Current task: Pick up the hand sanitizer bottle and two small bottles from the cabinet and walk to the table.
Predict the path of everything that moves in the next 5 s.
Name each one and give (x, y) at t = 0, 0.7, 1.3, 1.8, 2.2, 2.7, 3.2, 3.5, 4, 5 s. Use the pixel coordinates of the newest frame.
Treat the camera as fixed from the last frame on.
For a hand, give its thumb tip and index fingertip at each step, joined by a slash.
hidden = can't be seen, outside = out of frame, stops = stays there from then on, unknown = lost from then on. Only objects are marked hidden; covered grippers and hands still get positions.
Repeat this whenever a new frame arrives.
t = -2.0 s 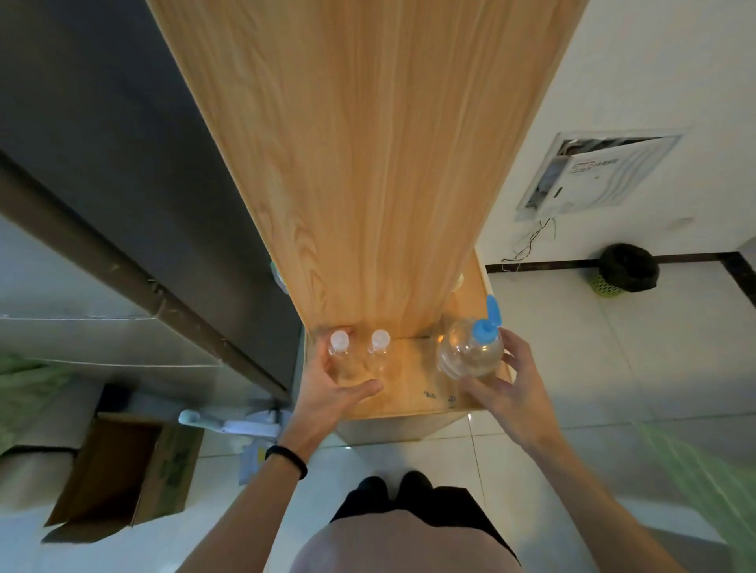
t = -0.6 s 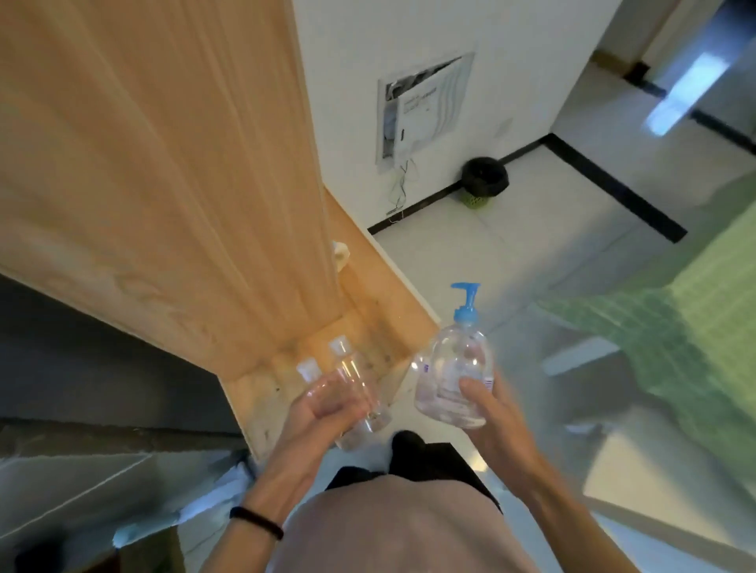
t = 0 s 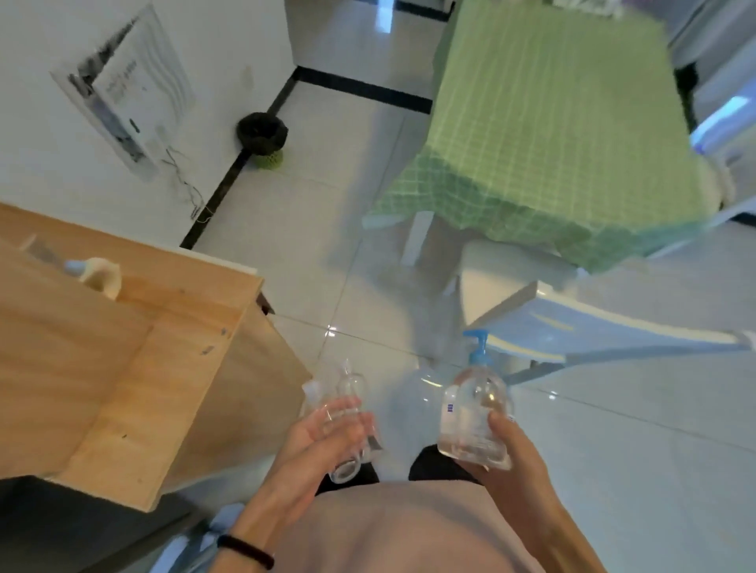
clear sanitizer bottle with blue pump: (475, 411) outside outside outside outside outside outside outside outside outside
small clear plastic bottle: (331, 435) outside outside outside outside outside outside outside outside outside
small clear plastic bottle: (357, 413) outside outside outside outside outside outside outside outside outside
small translucent white cap: (313, 391) (679, 543) outside outside outside outside outside outside outside outside
small translucent white cap: (347, 367) outside outside outside outside outside outside outside outside outside
left hand: (364, 435)/(361, 407) outside outside outside outside outside outside outside outside outside/(755, 87)
right hand: (481, 422)/(461, 406) outside outside outside outside outside outside outside outside outside

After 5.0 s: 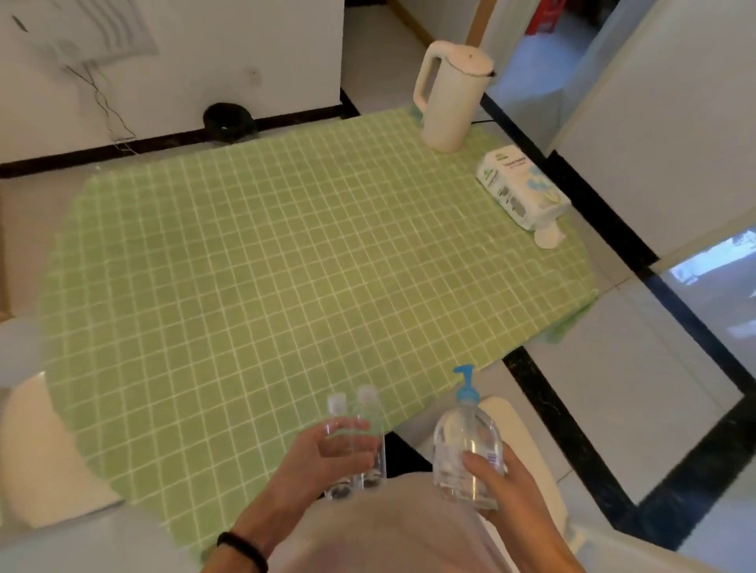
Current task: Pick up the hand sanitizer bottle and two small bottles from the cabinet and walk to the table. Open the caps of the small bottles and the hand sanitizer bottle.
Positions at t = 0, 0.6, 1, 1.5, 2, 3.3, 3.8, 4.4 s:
clear sanitizer bottle with blue pump: (467, 448) (443, 354) (482, 292) (471, 240) (466, 245) (491, 256) stops
small clear plastic bottle: (338, 447) (347, 390) (416, 318) (413, 263) (415, 262) (459, 298) stops
small clear plastic bottle: (370, 438) (369, 376) (434, 305) (433, 256) stops
small translucent white cap: (338, 404) (337, 364) (405, 303) (408, 254) (414, 250) (490, 283) stops
small translucent white cap: (366, 396) (360, 346) (433, 277) (439, 240) stops
left hand: (375, 465)/(368, 431) (378, 401)/(365, 378) (442, 325)/(427, 311) (428, 275)/(422, 255) (429, 274)/(426, 249) (460, 310)/(459, 291) stops
right hand: (459, 464)/(465, 435) (441, 368)/(440, 345) (478, 309)/(477, 287) (468, 263)/(466, 233) (464, 271)/(465, 226) (480, 284)/(476, 287) (480, 283)/(477, 258) (476, 283)/(474, 279)

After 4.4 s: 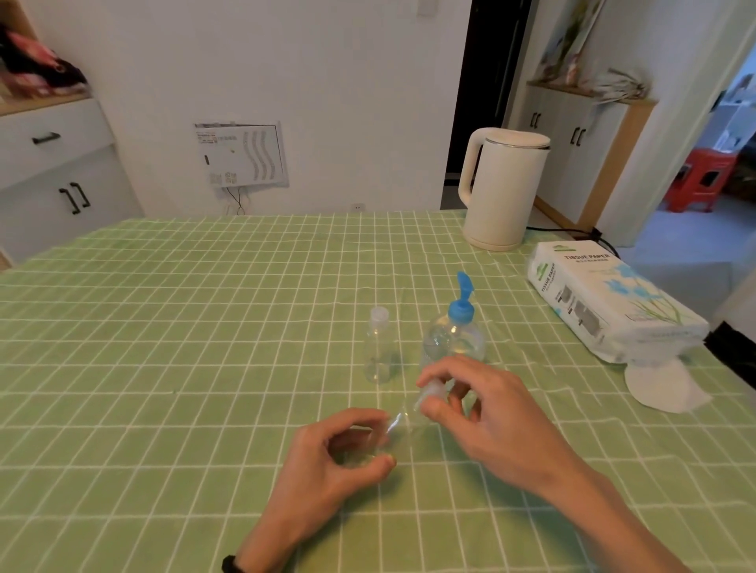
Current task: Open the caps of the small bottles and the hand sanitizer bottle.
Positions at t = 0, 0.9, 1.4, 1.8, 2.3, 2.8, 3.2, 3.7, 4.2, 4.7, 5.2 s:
clear sanitizer bottle with blue pump: (455, 340) (455, 340) (454, 344) (447, 361) (453, 350) stops
small clear plastic bottle: (380, 436) (371, 408) (370, 405) (372, 405) (308, 360) stops
small clear plastic bottle: (379, 347) (379, 347) (379, 347) (379, 347) (379, 347) (374, 340) (363, 405) (374, 437) (376, 440) (364, 430) (364, 435)
small translucent white cap: (431, 395) (537, 392) stops
small translucent white cap: (379, 315) (379, 315) (379, 315) (379, 315) (379, 315) (377, 316) (388, 355) (413, 405) (419, 407) (570, 367) (561, 400)
left hand: (389, 464)/(388, 417) (379, 444)/(362, 384) (375, 443)/(364, 386) (374, 438)/(362, 383) (321, 386)/(308, 339) (324, 390)/(288, 335) (393, 428)/(359, 368) (398, 468)/(384, 408) (398, 473)/(389, 411) (383, 476)/(370, 415) (383, 479)/(372, 418)
right hand: (421, 399)/(417, 389) (519, 397)/(534, 382) (478, 269)/(434, 311) (464, 287)/(439, 341) (503, 286)/(472, 294) (369, 319)/(369, 296) (368, 360)/(382, 355) (404, 414)/(400, 367) (420, 414)/(416, 364) (556, 374)/(559, 353) (534, 401)/(550, 369)

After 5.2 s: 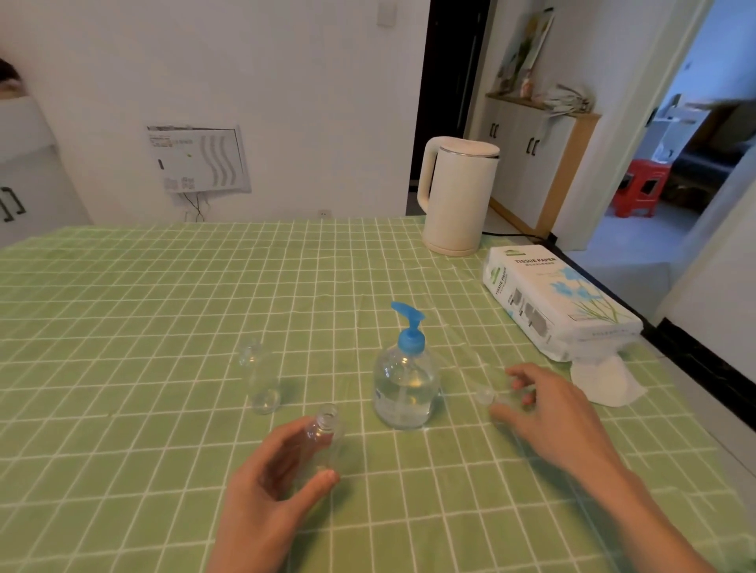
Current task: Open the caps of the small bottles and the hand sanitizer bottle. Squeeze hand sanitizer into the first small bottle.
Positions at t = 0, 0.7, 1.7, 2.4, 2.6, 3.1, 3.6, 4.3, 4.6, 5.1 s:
clear sanitizer bottle with blue pump: (406, 380) (393, 412) (400, 419) stops
small clear plastic bottle: (317, 447) (314, 443) (328, 382) (327, 393) stops
left hand: (333, 491)/(322, 429) (338, 478)/(321, 415) (345, 400)/(335, 352) (344, 413)/(337, 365) (344, 410)/(336, 360) (349, 414)/(342, 361) (341, 412)/(336, 360) (347, 412)/(338, 360) (352, 413)/(342, 361) (344, 413)/(336, 359)
right hand: (485, 402)/(500, 370) (402, 326)/(389, 382) (386, 298)/(369, 337) (374, 305)/(362, 341) (384, 290)/(366, 322) (376, 331)/(363, 349) (379, 323)/(367, 344) (378, 320)/(375, 343) (380, 329)/(368, 348) (379, 319)/(370, 337)

